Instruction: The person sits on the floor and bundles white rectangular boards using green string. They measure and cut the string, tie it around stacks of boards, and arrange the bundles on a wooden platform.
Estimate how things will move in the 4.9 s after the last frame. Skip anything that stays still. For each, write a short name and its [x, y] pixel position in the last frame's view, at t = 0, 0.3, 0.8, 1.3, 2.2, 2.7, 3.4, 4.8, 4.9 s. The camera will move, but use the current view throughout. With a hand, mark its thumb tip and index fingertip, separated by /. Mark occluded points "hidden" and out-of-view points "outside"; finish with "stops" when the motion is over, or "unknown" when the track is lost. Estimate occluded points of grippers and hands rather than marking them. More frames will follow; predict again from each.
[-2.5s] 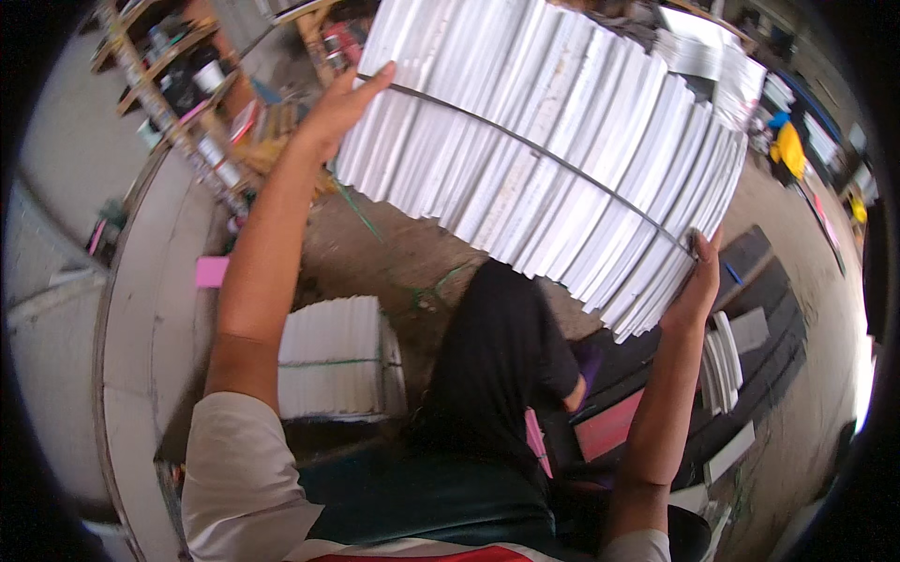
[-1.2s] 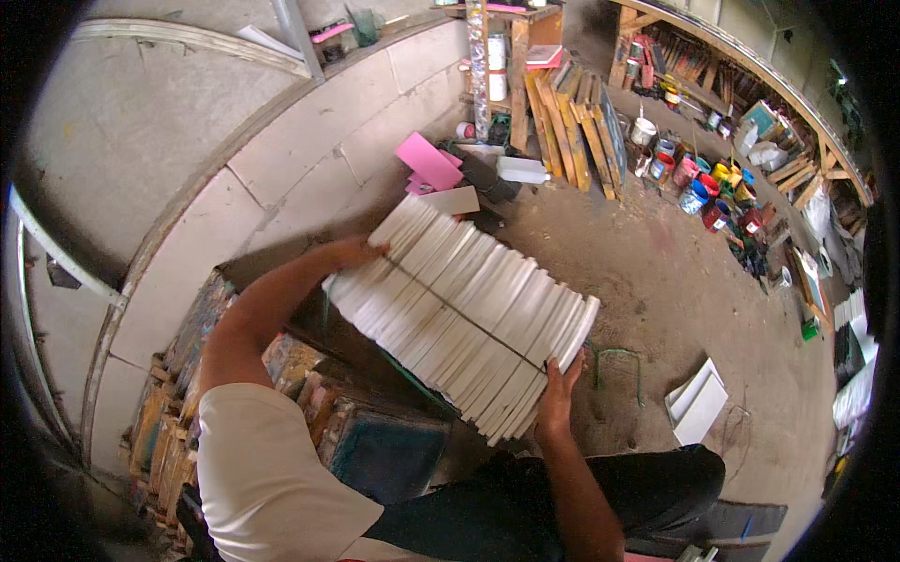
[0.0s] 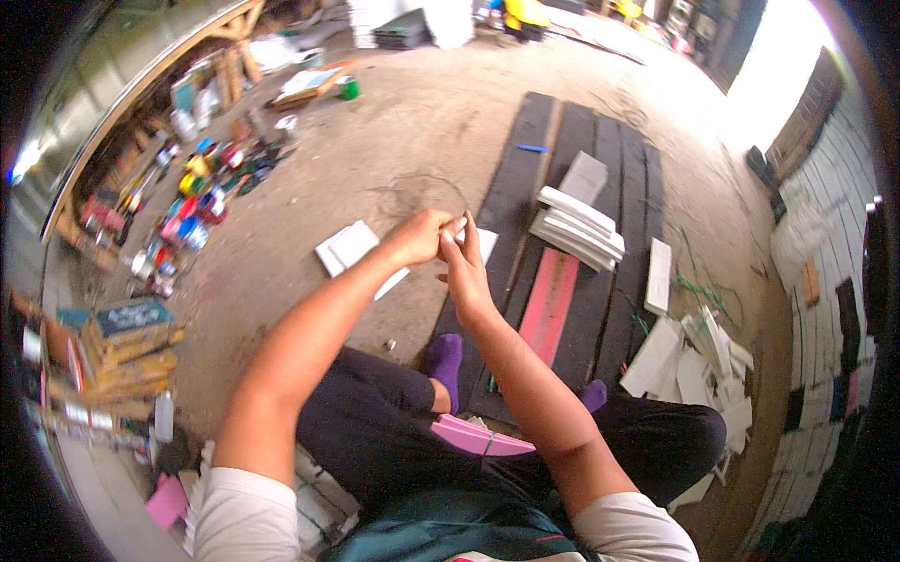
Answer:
green string: [636, 323] [636, 323] [636, 323] [636, 323] [636, 323] [636, 323] [636, 323] [666, 282] [665, 282]
left hand: [462, 224]/[454, 234] [516, 320]/[505, 313] [530, 389]/[535, 346] [522, 388]/[533, 346] [537, 293]/[519, 277] [549, 234]/[536, 226] [444, 309]/[432, 296] [586, 311]/[587, 275] [604, 292]/[609, 253]
right hand: [445, 235]/[467, 216] [521, 300]/[544, 295] [600, 348]/[630, 357] [645, 389]/[681, 403] [630, 308]/[657, 308] [595, 257]/[613, 245] [513, 318]/[528, 299] [631, 287]/[631, 278] [614, 277]/[617, 265]

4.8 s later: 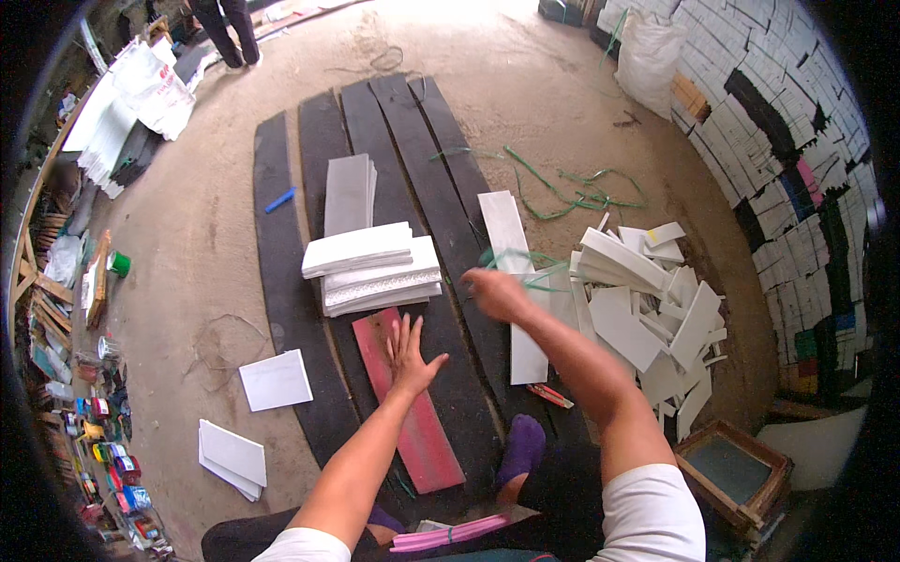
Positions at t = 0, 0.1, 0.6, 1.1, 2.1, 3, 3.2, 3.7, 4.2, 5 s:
green string: [517, 267] [512, 297] [365, 417] [319, 435] [366, 484] [287, 447] [296, 437] [343, 445] [383, 475] [363, 479]
left hand: [446, 357]/[418, 318] [444, 341]/[415, 300] [287, 398]/[294, 403] [194, 391]/[203, 403] [343, 428]/[354, 416] [204, 395]/[230, 407] [190, 399]/[215, 409] [295, 405]/[246, 387] [384, 412]/[381, 402] [375, 425]/[377, 418]
right hand: [479, 292]/[473, 279] [443, 319]/[438, 301] [444, 347]/[459, 332] [525, 274]/[532, 294] [403, 346]/[405, 349] [410, 385]/[413, 368] [447, 358]/[455, 350] [425, 376]/[421, 369] [398, 388]/[396, 376] [377, 414]/[383, 411]

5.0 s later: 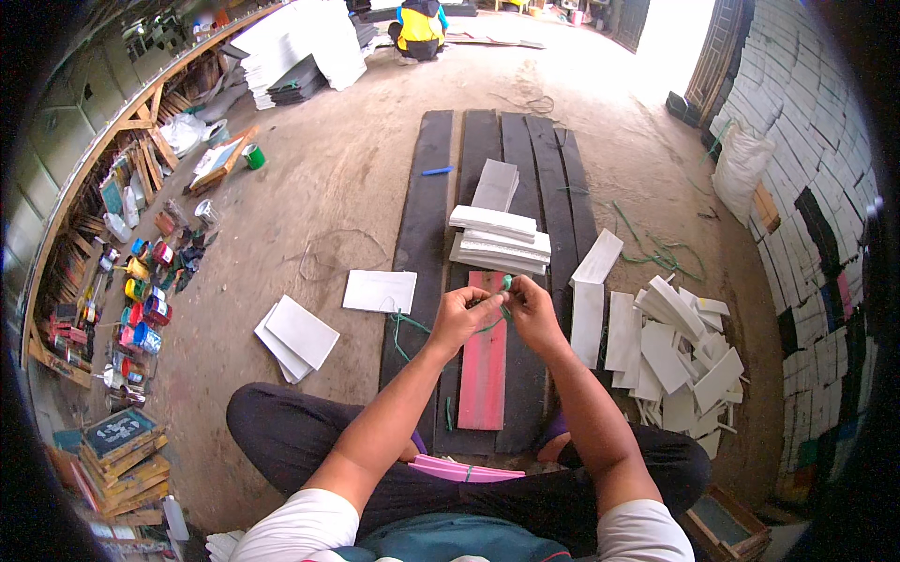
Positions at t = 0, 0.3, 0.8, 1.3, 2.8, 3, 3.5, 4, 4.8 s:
green string: [501, 301] [487, 305] [493, 305] [490, 300] [476, 287] [480, 281] [490, 273] [487, 277] [496, 303]
left hand: [497, 300]/[496, 302] [478, 299]/[480, 300] [496, 291]/[494, 299] [475, 283]/[484, 293] [436, 262]/[444, 273] [449, 264]/[456, 271] [483, 255]/[485, 256] [482, 261]/[485, 265] [497, 277]/[500, 275]
right hand: [500, 295]/[504, 296] [503, 299]/[500, 309] [505, 304]/[513, 306] [529, 273]/[523, 279] [547, 281]/[546, 275] [545, 268]/[556, 257] [492, 282]/[494, 278] [522, 266]/[518, 272] [521, 276]/[525, 269]

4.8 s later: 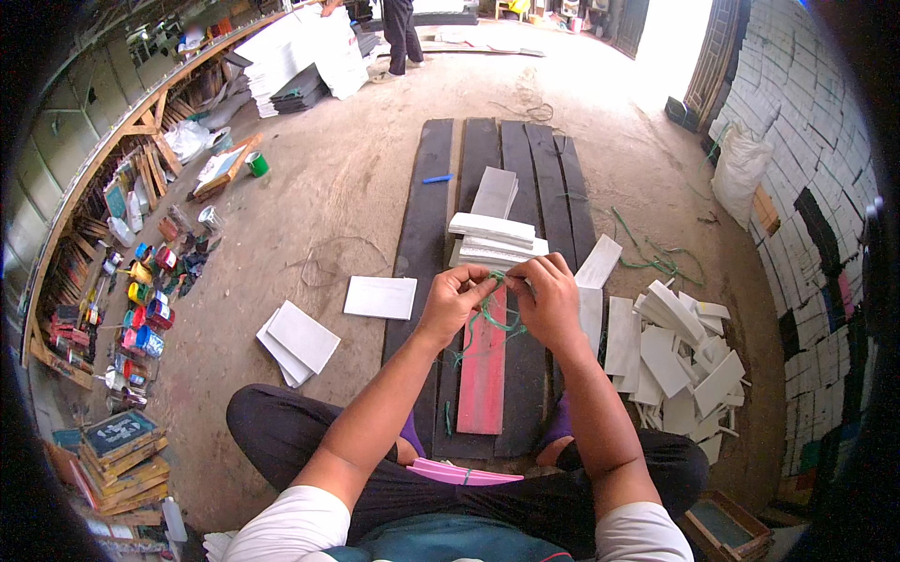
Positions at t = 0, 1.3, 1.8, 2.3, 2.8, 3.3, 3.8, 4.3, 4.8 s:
green string: [492, 306] [494, 327] [496, 328] [494, 333] [513, 348] [513, 354] [515, 352] [513, 331] [474, 278]
left hand: [492, 281]/[496, 279] [490, 290]/[483, 290] [492, 287]/[495, 290] [503, 294]/[508, 297] [510, 317]/[523, 318] [501, 324]/[509, 339] [513, 342]/[511, 353] [498, 309]/[504, 318] [430, 243]/[437, 249]
right hand: [516, 279]/[519, 272] [504, 290]/[509, 286] [498, 290]/[500, 294] [505, 282]/[511, 290] [510, 279]/[525, 298] [521, 277]/[532, 283] [551, 326]/[552, 318] [533, 343]/[531, 341] [520, 315]/[522, 326]

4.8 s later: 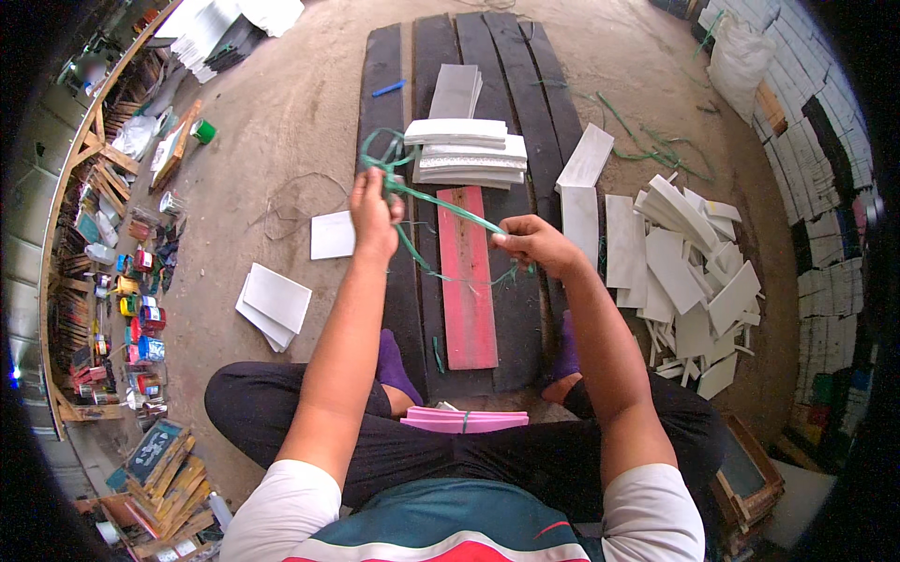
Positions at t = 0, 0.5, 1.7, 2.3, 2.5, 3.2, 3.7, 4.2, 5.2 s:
green string: [429, 201] [415, 216] [455, 235] [485, 255] [473, 272] [438, 232] [424, 223] [425, 229] [425, 251]
red utility knife: [596, 304] [596, 304] [593, 292] [470, 225] [448, 218] [459, 192] [429, 193] [409, 217] [390, 225]
left hand: [369, 170]/[380, 174] [287, 188]/[297, 196] [432, 224]/[443, 231] [468, 240]/[476, 232] [456, 230]/[469, 230] [427, 214]/[439, 220] [404, 199]/[414, 203] [405, 204]/[412, 209] [398, 210]/[407, 203]
right hand: [494, 238]/[498, 250] [557, 220]/[552, 233] [602, 289]/[612, 282] [506, 193]/[504, 199] [478, 193]/[474, 197] [451, 207]/[459, 212] [455, 197]/[469, 184] [446, 228]/[425, 182] [445, 243]/[428, 220]

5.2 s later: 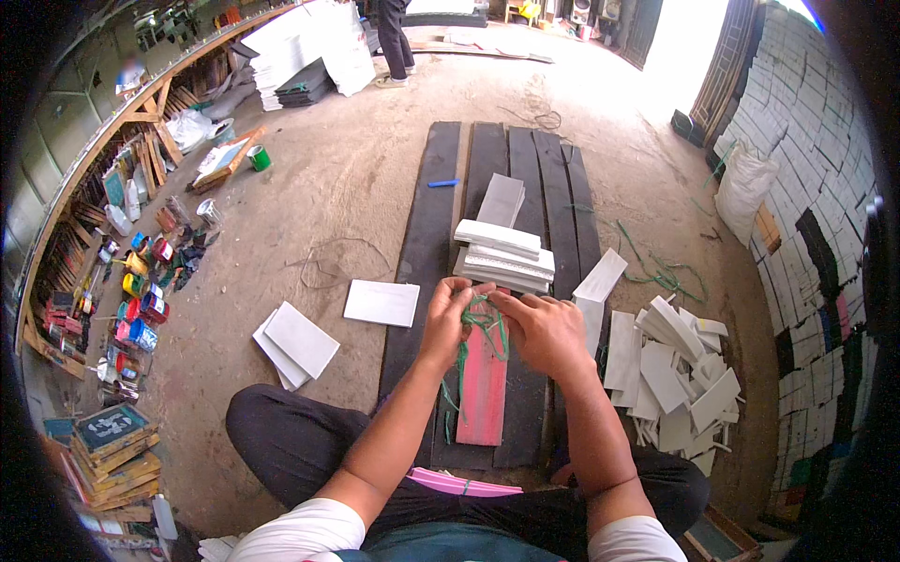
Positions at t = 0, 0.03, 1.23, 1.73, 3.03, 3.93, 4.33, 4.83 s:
green string: [481, 323] [482, 323] [492, 329] [496, 330] [479, 343] [470, 324] [480, 309] [493, 295]
red utility knife: [488, 292] [486, 291] [504, 304] [514, 305] [531, 297] [535, 394] stops
left hand: [468, 286]/[474, 282] [468, 286]/[476, 279] [492, 286]/[494, 307] [491, 287]/[499, 303] [484, 312]/[487, 313] [457, 293]/[482, 300] [473, 315]/[467, 289] [462, 300]/[470, 309]
right hand: [509, 317]/[498, 298] [509, 316]/[499, 296] [508, 316]/[503, 275] [511, 316]/[519, 292] [544, 298]/[546, 296] [487, 320]/[493, 312] [519, 293]/[523, 296] [556, 271]/[565, 263]

